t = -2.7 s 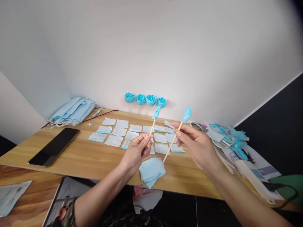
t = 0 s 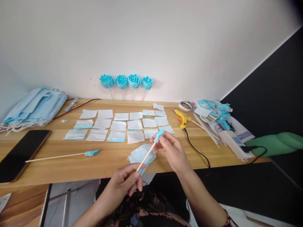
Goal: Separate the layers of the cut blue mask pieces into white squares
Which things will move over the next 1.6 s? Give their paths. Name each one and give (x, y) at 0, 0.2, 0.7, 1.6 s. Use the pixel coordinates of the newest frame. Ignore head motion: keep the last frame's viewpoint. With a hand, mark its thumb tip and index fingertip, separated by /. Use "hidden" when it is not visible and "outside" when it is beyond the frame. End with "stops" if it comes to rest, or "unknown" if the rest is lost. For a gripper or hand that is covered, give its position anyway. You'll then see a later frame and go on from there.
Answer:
wooden stick with blue bud tip: (150, 151) (143, 150) (142, 149) (151, 147)
left hand: (141, 170)/(147, 168) (135, 168)/(140, 165) (126, 162)/(130, 159) (131, 160)/(134, 163)
right hand: (159, 136)/(153, 139) (154, 145)/(148, 145) (155, 142)/(154, 129) (144, 152)/(140, 149)

